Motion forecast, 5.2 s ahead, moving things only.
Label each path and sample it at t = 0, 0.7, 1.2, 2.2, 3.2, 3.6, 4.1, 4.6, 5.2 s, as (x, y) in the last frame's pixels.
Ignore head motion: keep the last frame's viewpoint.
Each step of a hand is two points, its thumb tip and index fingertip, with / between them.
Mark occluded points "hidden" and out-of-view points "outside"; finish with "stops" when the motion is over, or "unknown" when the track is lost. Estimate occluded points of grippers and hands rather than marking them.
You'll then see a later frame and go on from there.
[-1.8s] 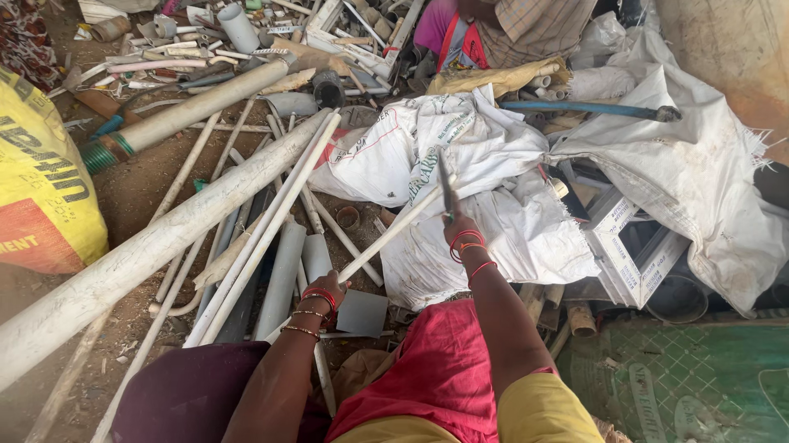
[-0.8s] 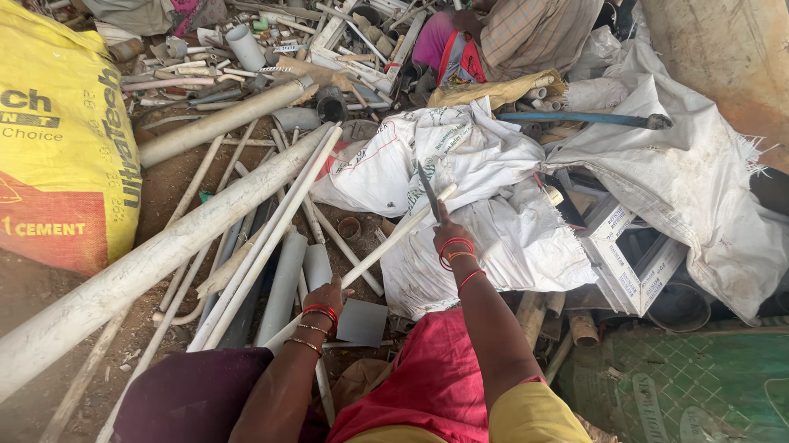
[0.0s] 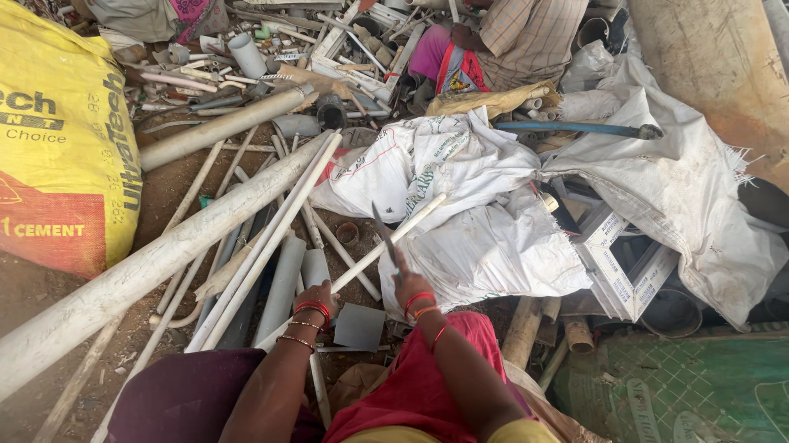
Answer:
thin white PVC pipe: (366, 260) (363, 268) (367, 264) (363, 266) (360, 269) (361, 268) (360, 269) (358, 270) (349, 266)
long knife with green handle: (391, 245) (442, 233) (427, 226) (414, 229) (413, 233) (430, 231) (423, 229) (425, 224) (408, 225)
left hand: (337, 296)/(326, 291) (327, 308)/(328, 288) (323, 313)/(322, 297) (326, 302)/(320, 294) (341, 294)/(330, 292) (340, 295)/(330, 289) (338, 299)/(328, 295) (335, 299)/(326, 294) (312, 310)/(303, 309)
right hand: (394, 278)/(400, 248) (436, 255)/(452, 232) (427, 256)/(436, 228) (430, 256)/(422, 230) (424, 264)/(418, 234) (439, 256)/(433, 225) (435, 254)/(424, 222) (431, 248)/(428, 214) (406, 257)/(415, 226)

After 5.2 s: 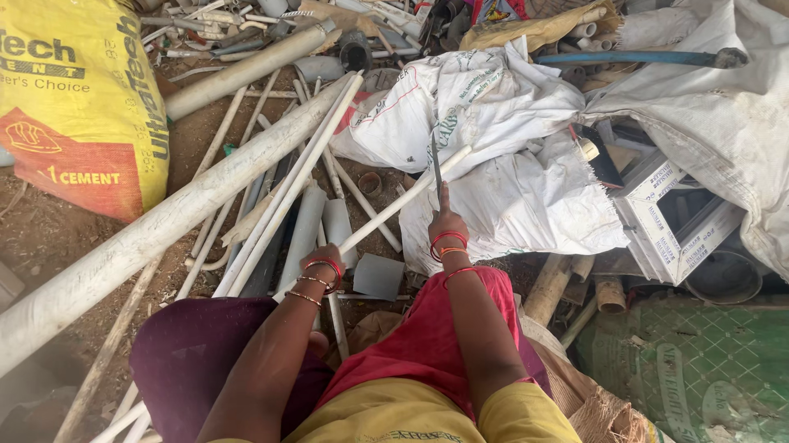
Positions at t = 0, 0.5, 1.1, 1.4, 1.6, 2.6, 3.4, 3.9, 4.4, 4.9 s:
thin white PVC pipe: (377, 221) (365, 223) (375, 215) (385, 212) (390, 216) (391, 217) (395, 214) (391, 221) (399, 215) (401, 212)
long knife with green handle: (439, 181) (418, 193) (416, 201) (404, 205) (430, 203) (420, 192) (376, 227) (412, 202) (444, 178) (455, 175)
left hand: (340, 263)/(332, 262) (309, 276)/(308, 276) (313, 273)/(307, 272) (344, 257)/(331, 257) (352, 254)/(340, 247) (355, 255)/(344, 249) (348, 256)/(344, 248) (347, 260)/(345, 251) (356, 257)/(344, 259) (342, 262)/(336, 256)
right hand: (435, 214)/(446, 183) (417, 223)/(422, 194) (414, 225)/(421, 199) (409, 229)/(410, 200) (424, 228)/(432, 196) (413, 222)/(424, 192) (395, 251)/(392, 223) (408, 219)/(414, 188) (435, 209)/(453, 182) (448, 205)/(461, 179)

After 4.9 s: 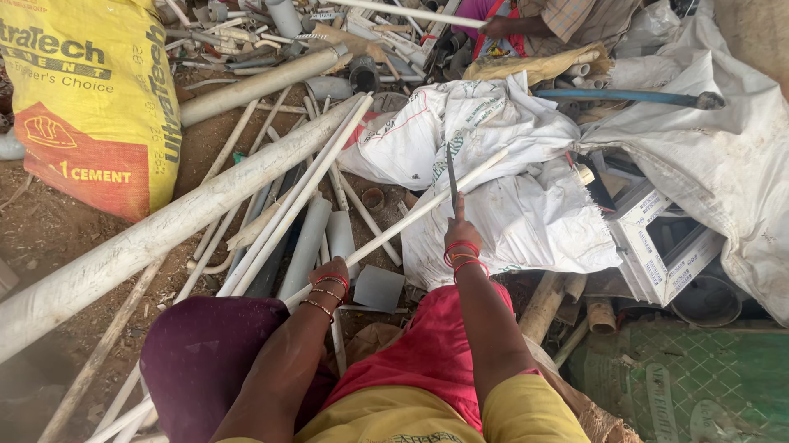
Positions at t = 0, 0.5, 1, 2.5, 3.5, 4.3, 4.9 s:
thin white PVC pipe: (399, 226) (393, 220) (394, 218) (389, 219) (383, 220) (387, 216) (391, 212)
long knife with green handle: (454, 192) (402, 210) (431, 195) (377, 239) (427, 192) (392, 239) (383, 257)
left hand: (340, 273)/(334, 266) (351, 263)/(335, 269) (359, 258)/(339, 269) (351, 261)/(332, 264) (339, 267)/(326, 269) (345, 262)/(324, 252) (342, 249)/(332, 260)
right hand: (447, 220)/(459, 196) (408, 239)/(411, 212) (425, 216)/(433, 188) (392, 268)/(389, 237) (432, 223)/(432, 193) (406, 258)/(392, 228) (403, 273)/(381, 247)

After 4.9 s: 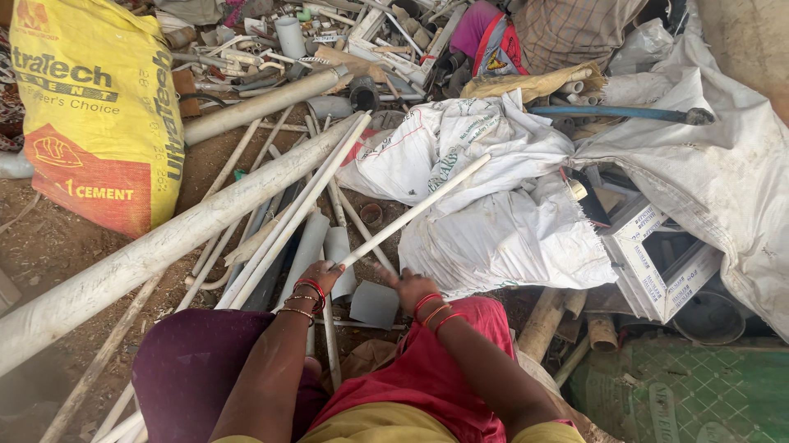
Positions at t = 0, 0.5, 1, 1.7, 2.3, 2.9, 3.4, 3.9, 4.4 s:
long knife with green handle: (385, 273) (409, 239) (417, 221) (351, 263) (347, 266) (352, 271) (378, 265) (428, 212) (429, 200)
left hand: (344, 265)/(334, 275) (347, 268)/(333, 270) (341, 275)/(330, 274) (332, 280)/(324, 276) (331, 277)/(324, 271) (337, 277)/(325, 276) (344, 273)/(331, 277) (344, 275)/(333, 279) (343, 280)/(333, 280)
right hand: (405, 290)/(382, 263) (408, 261)/(409, 230) (417, 246)/(421, 217) (376, 287)/(363, 261) (379, 294)/(359, 265) (380, 299)/(358, 272) (393, 281)/(372, 253) (431, 237)/(440, 209) (434, 225)/(438, 198)

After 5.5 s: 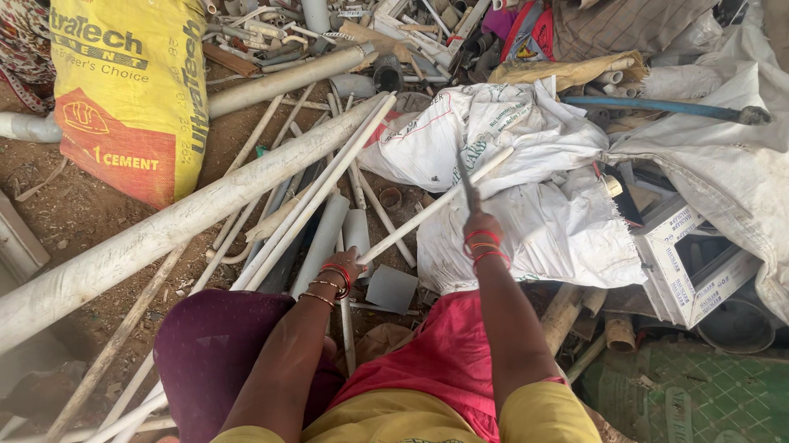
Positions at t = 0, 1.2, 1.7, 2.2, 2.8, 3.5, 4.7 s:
long knife with green handle: (470, 190) (429, 210) (405, 218) (439, 209) (445, 198) (378, 241) (435, 215)
left hand: (365, 266)/(354, 260) (362, 263)/(345, 251) (350, 266)/(341, 256) (349, 267)/(339, 262) (358, 259)/(347, 250) (361, 252)/(346, 252) (372, 258)/(360, 244)
right hand: (474, 217)/(476, 187) (433, 238)/(436, 207) (416, 248)/(410, 215) (443, 237)/(449, 207) (443, 229)/(450, 200) (399, 260)/(388, 234) (452, 234)/(434, 205)

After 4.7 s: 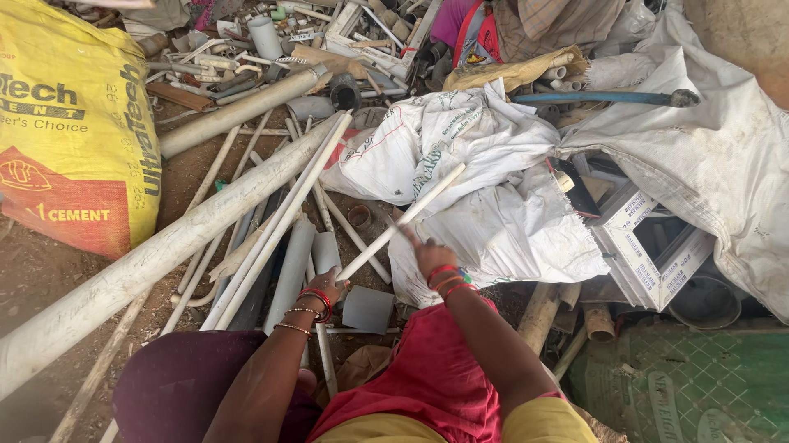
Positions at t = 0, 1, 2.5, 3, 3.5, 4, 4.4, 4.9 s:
long knife with green handle: (408, 233) (453, 193) (446, 206) (451, 195) (449, 195) (451, 194) (427, 243) (470, 224)
left hand: (350, 283)/(337, 269) (328, 297)/(327, 283) (331, 304)/(324, 294) (326, 295)/(319, 288) (341, 283)/(328, 282) (340, 286)/(328, 276) (344, 283)/(330, 267) (355, 283)/(347, 269)
right hand: (427, 250)/(406, 223) (460, 218)/(463, 191) (445, 231)/(453, 202) (461, 222)/(460, 192) (455, 222)/(457, 193) (460, 215)/(458, 188) (418, 242)/(434, 225) (459, 237)/(480, 221)

